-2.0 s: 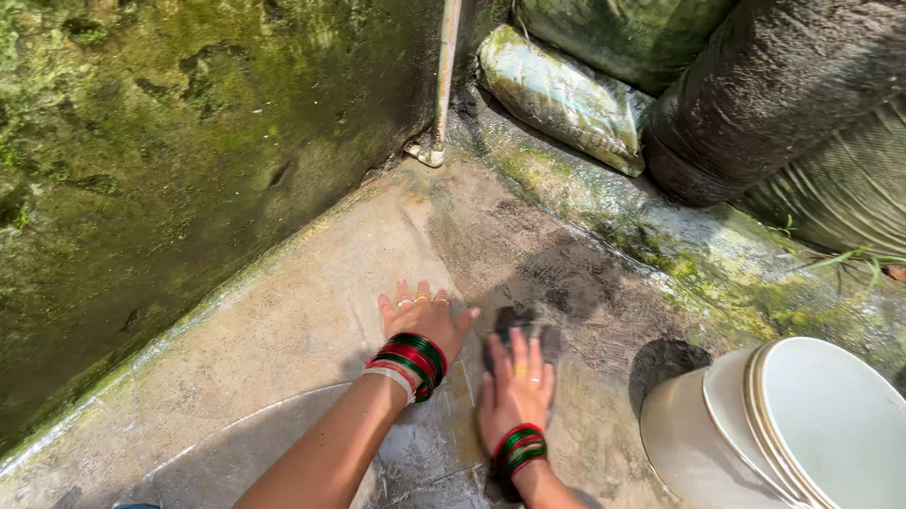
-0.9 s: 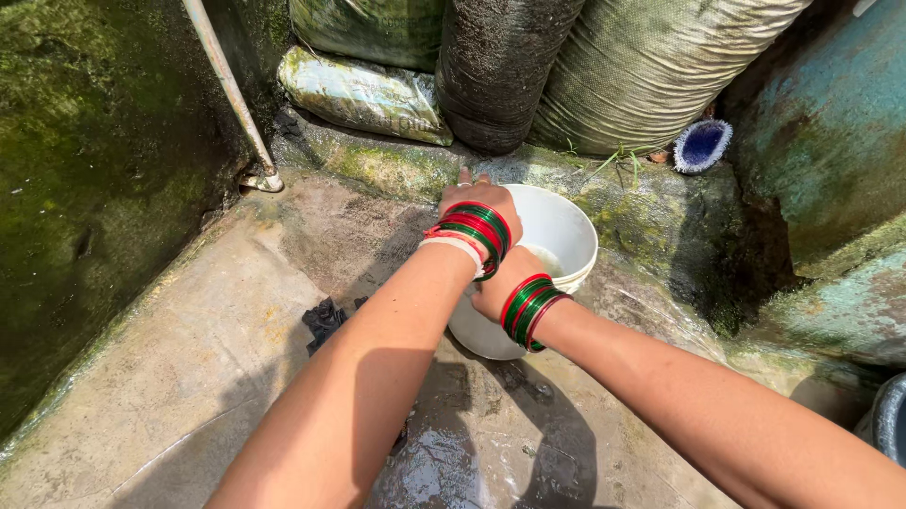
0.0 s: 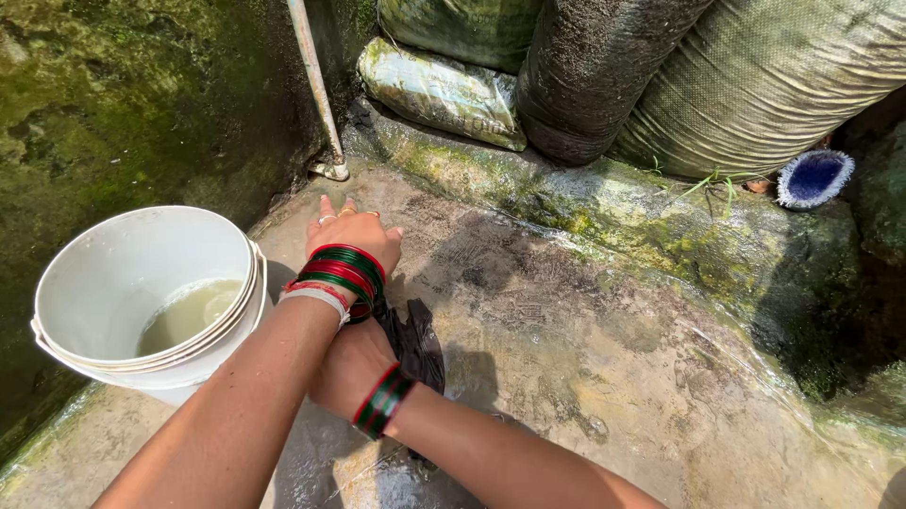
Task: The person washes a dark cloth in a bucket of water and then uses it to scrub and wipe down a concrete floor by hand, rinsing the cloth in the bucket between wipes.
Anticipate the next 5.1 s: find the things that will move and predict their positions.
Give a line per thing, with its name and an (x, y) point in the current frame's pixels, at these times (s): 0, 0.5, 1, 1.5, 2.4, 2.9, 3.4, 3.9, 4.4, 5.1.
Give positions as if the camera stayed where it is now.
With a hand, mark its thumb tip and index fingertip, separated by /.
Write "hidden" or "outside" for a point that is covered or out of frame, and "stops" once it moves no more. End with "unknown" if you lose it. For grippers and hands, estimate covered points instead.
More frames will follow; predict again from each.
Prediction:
dark cloth: (413, 353) (533, 302) (463, 280) (774, 411) (828, 411) (786, 389) (670, 297) (556, 214) (656, 259) (688, 273)
left hand: (396, 234)/(372, 227) (504, 287)/(478, 271) (554, 285)/(524, 258) (721, 365)/(693, 323) (806, 380)/(770, 329) (791, 370)/(743, 330) (644, 282)/(614, 256) (556, 251)/(531, 219) (568, 267)/(527, 244) (580, 287)/(537, 262)
right hand: (314, 367)/(309, 342) (537, 364)/(537, 331) (507, 284)/(516, 263) (780, 443)/(800, 430) (835, 442)/(850, 425) (721, 438)/(735, 402) (684, 322)/(698, 297) (533, 249)/(542, 228) (637, 288)/(684, 267) (696, 292)/(700, 273)

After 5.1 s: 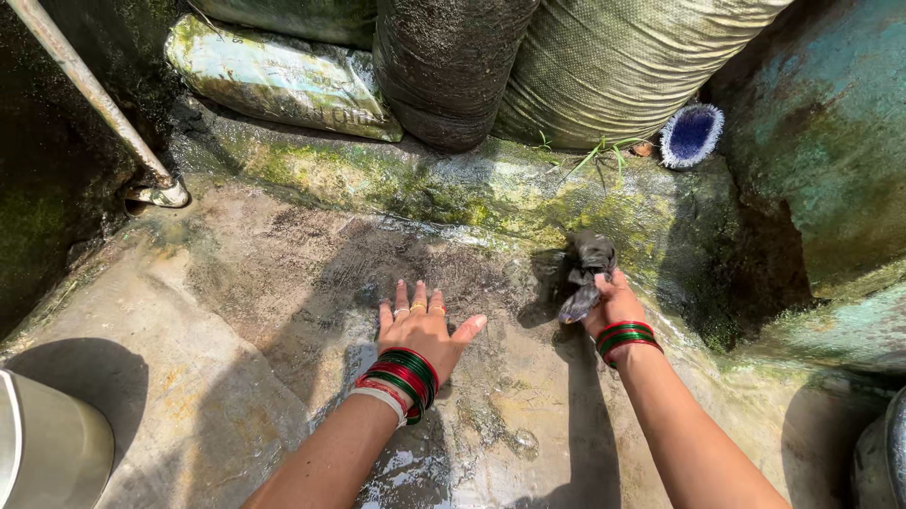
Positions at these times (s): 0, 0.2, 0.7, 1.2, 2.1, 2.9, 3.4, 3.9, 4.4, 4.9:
dark cloth: (587, 271) (548, 307) (402, 261) (503, 344) hidden (325, 379) (386, 331) (352, 277) (210, 280) (297, 363)
left hand: (479, 315)/(431, 287) (482, 310)/(434, 280) (469, 314)/(425, 286) (481, 344)/(428, 304) (458, 377)/(401, 342) (361, 367)/(301, 342) (393, 374)/(376, 333) (373, 308)/(352, 278) (230, 295)/(188, 274) (294, 382)/(267, 335)
right hand: (597, 281)/(598, 259) (602, 307)/(608, 285) (419, 298)/(426, 257) (464, 388)/(510, 349) (358, 422)/(395, 365) (379, 363)/(381, 314) (442, 334)/(439, 298) (451, 322)/(447, 286) (447, 333)/(415, 307) (449, 337)/(418, 316)

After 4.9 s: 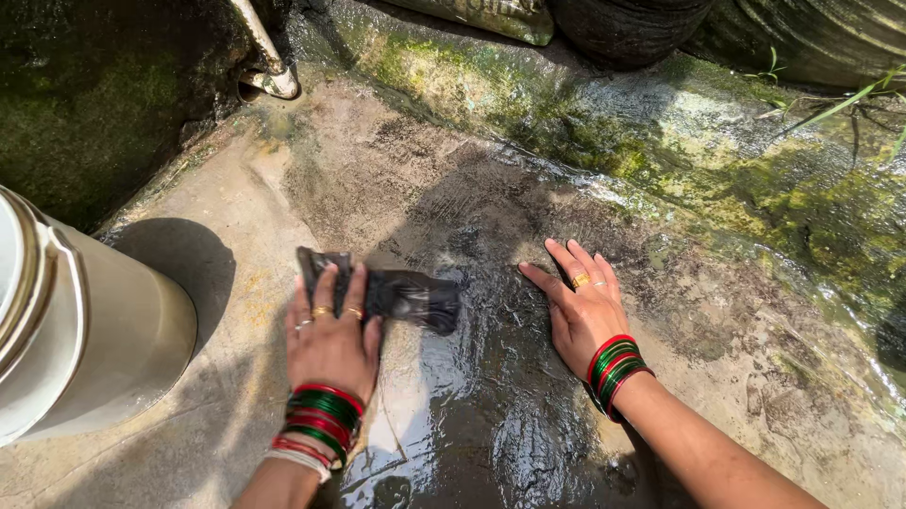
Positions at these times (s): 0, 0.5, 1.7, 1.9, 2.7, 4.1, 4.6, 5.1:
dark cloth: (385, 293) (482, 209) (734, 245) (866, 343) outside (834, 483) (646, 415) (470, 351)
left hand: (379, 311)/(360, 255) (510, 226)/(465, 188) (703, 287)/(618, 233) (732, 306)/(639, 254) (725, 359)/(636, 290) outside/(609, 466) outside/(499, 502) (288, 495)/(204, 417)
right hand: (559, 304)/(527, 272) (564, 283)/(556, 242) (720, 302)/(721, 255) (804, 358)/(848, 324) outside outside/(873, 478) outside (467, 393)/(452, 343)

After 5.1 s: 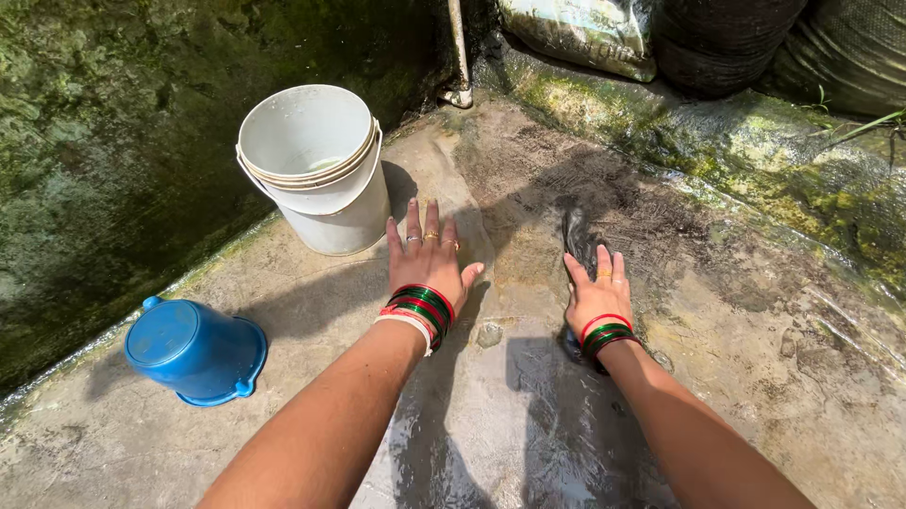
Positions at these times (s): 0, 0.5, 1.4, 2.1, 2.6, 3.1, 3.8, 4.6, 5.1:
dark cloth: (578, 257) (501, 241) (462, 366) (415, 332) (420, 339) (425, 346) (404, 326) (371, 291) (376, 271)
white plastic bucket: (317, 170) (351, 175) (428, 348) (361, 364) stops
left hand: (478, 264)/(445, 214) (349, 191)/(361, 189) (428, 268)/(421, 274) (417, 204)/(449, 249) (437, 216)/(451, 253) (437, 221)/(451, 259) (454, 252)/(459, 266) (439, 275)/(434, 281) (469, 260)/(468, 270)
right hand: (570, 288)/(566, 251) (522, 209)/(498, 196) (426, 380)/(425, 341) (399, 330)/(398, 304) (451, 345)/(451, 331) (416, 327)/(419, 310) (444, 378)/(443, 362) (388, 255)/(411, 233) (432, 377)/(443, 363)

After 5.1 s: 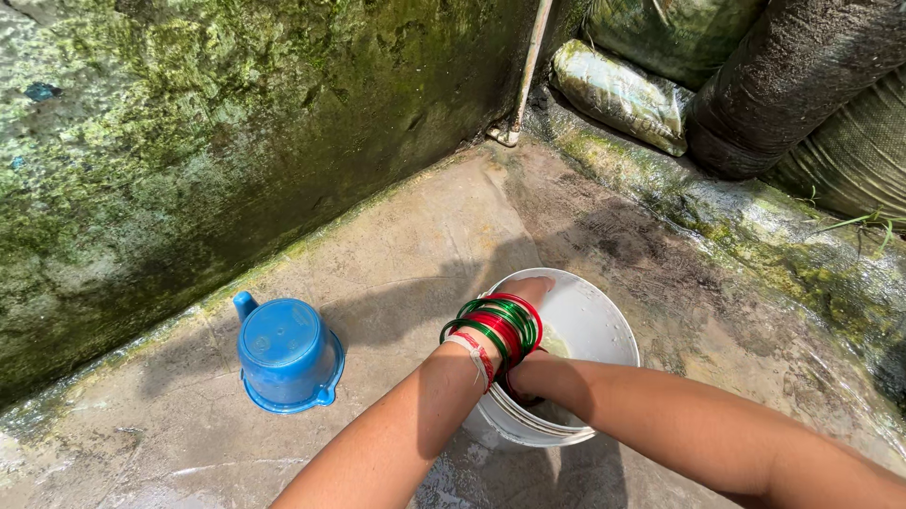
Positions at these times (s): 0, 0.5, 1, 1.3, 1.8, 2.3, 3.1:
dark cloth: (572, 280) (575, 264) (627, 221) (593, 236) (580, 270) (613, 296) (416, 309)
left hand: (551, 279)/(536, 288) (606, 308)/(589, 266) (638, 221)/(599, 171) (581, 261)/(563, 211) (559, 213)/(554, 223) (629, 294)/(635, 276) (429, 248)/(417, 234)
right hand: (507, 384)/(512, 372) (592, 217)/(591, 217) (639, 220)/(591, 231) (647, 184)/(631, 201) (620, 248)/(615, 255) (575, 253)/(556, 253) (501, 357)/(508, 335)

